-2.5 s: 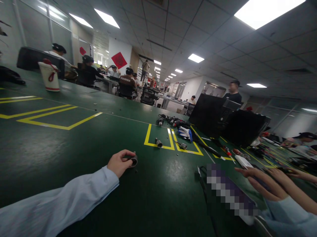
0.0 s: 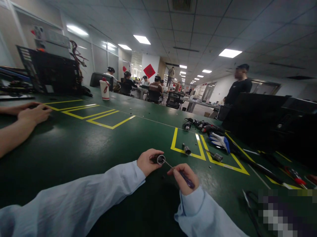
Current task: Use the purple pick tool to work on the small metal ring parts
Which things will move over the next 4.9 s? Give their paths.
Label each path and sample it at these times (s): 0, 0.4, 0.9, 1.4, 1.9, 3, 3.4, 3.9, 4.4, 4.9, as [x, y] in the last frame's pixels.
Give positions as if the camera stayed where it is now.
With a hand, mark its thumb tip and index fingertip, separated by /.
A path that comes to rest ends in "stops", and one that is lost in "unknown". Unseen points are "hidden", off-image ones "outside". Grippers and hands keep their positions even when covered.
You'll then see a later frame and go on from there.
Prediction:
purple-handled pick tool: [182, 175] [184, 175] [184, 178] [188, 177] [188, 177] [172, 177] [174, 179] [170, 182] stops
metal cylindrical ring connector: [159, 159] [159, 158] [160, 160] [165, 167] [163, 164] [159, 159] [159, 159] [158, 160] stops
left hand: [162, 166]/[164, 154] [161, 165]/[163, 155] [162, 167]/[164, 156] [168, 176]/[170, 163] [167, 173]/[168, 161] [161, 162]/[164, 153] [160, 162]/[164, 154] stops
right hand: [175, 170]/[173, 175] [180, 162]/[180, 176] [179, 165]/[180, 178] [183, 164]/[183, 178] [182, 163]/[183, 177] [169, 177]/[165, 175] [171, 178]/[167, 178] [168, 182]/[164, 181] stops

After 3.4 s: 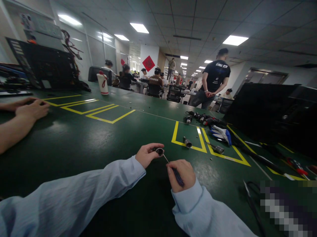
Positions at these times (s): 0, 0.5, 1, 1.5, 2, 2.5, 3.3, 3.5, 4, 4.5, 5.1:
purple-handled pick tool: [174, 170] [170, 173] [169, 175] [169, 174] [170, 175] [171, 175] [172, 174] [172, 173] [173, 176] [176, 172] [175, 172]

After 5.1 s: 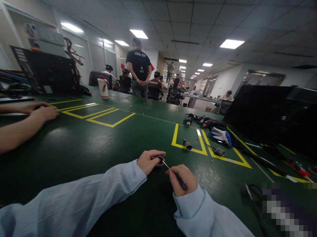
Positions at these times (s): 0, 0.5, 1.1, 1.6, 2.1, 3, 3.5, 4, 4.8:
purple-handled pick tool: [176, 176] [176, 174] [171, 176] [169, 174] [173, 183] [178, 173] [176, 172] [175, 176] [175, 176]
metal cylindrical ring connector: [160, 161] [157, 159] [124, 122] [140, 133] [154, 157] [155, 165] [156, 167] [156, 167] [155, 170]
left hand: [162, 160]/[167, 155] [160, 156]/[164, 153] [126, 126]/[128, 122] [141, 136]/[142, 129] [163, 165]/[157, 157] [161, 169]/[162, 167] [160, 168]/[162, 167] [159, 169]/[161, 167] [158, 170]/[159, 170]
right hand: [173, 173]/[167, 175] [173, 173]/[168, 173] [168, 176]/[164, 177] [166, 176]/[162, 171] [168, 182]/[165, 183] [170, 167]/[166, 173] [170, 168]/[164, 169] [168, 172]/[163, 172] [169, 170]/[163, 172]

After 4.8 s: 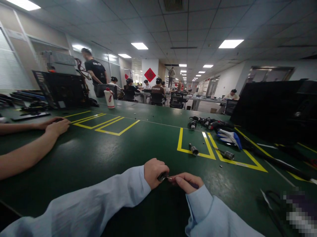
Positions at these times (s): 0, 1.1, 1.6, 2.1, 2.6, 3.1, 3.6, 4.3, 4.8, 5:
purple-handled pick tool: [182, 182] [182, 178] [180, 184] [176, 190] [181, 187] [182, 181] stops
metal cylindrical ring connector: [162, 176] [159, 168] [160, 170] [159, 170] [160, 174] [161, 174] [159, 171] stops
left hand: [165, 177]/[166, 176] [168, 174]/[166, 172] [166, 171]/[165, 171] [167, 170]/[165, 171] [168, 182]/[164, 175] [168, 181]/[164, 176] [169, 178]/[163, 174] [168, 181]/[163, 177] stops
right hand: [175, 176]/[170, 179] [175, 174]/[170, 172] [173, 179]/[168, 176] [171, 186]/[162, 182] [175, 183]/[167, 184] [174, 176]/[171, 178] [177, 176]/[175, 175] stops

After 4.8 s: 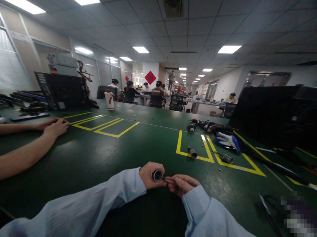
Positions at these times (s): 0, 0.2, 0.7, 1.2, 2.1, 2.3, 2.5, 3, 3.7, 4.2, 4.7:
purple-handled pick tool: [179, 182] [179, 182] [184, 174] [182, 174] [179, 180] [180, 187] [180, 198] [181, 175] [186, 190] [186, 192] [186, 194]
metal cylindrical ring connector: [157, 175] [158, 175] [156, 161] [183, 150] [185, 149] stops
metal cylindrical ring connector: [193, 153] [193, 153] [193, 153] [193, 153] [198, 154] [191, 157] [182, 160] [156, 170] [156, 163] [159, 167] [159, 164]
left hand: [168, 185]/[161, 179] [168, 185]/[161, 178] [164, 161]/[161, 164] [188, 158]/[184, 150] [201, 160]/[200, 153] [198, 162]/[196, 159] [182, 175]/[180, 176] [168, 202]/[165, 193] [159, 166]/[158, 162] [163, 172]/[162, 163] [164, 167]/[163, 159]
right hand: [175, 180]/[173, 178] [176, 178]/[173, 177] [185, 168]/[184, 173] [186, 168]/[183, 172] [184, 173]/[180, 180] [186, 176]/[182, 185] [187, 182]/[183, 192] [185, 171]/[180, 171] [180, 172]/[183, 190] [179, 172]/[183, 191] [180, 173]/[182, 194]

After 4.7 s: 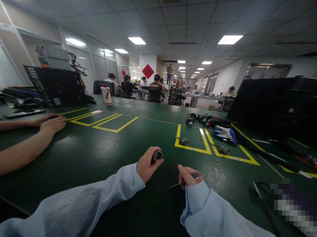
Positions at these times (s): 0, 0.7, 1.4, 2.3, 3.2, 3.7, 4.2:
purple-handled pick tool: [184, 182] [188, 176] [189, 176] [178, 177] [181, 185] [181, 187] [187, 174]
metal cylindrical ring connector: [158, 156] [162, 155] [163, 158] [162, 161] [162, 161] [162, 159] [163, 158]
left hand: [162, 159]/[161, 151] [168, 158]/[167, 152] [165, 164]/[168, 152] [165, 161]/[168, 156] [166, 162]/[168, 157] [164, 164]/[166, 154] [164, 163]/[163, 153]
right hand: [178, 164]/[180, 182] [183, 159]/[183, 178] [182, 161]/[180, 177] [171, 173]/[172, 178] [174, 169]/[175, 189] [171, 172]/[177, 194] [181, 163]/[179, 175]

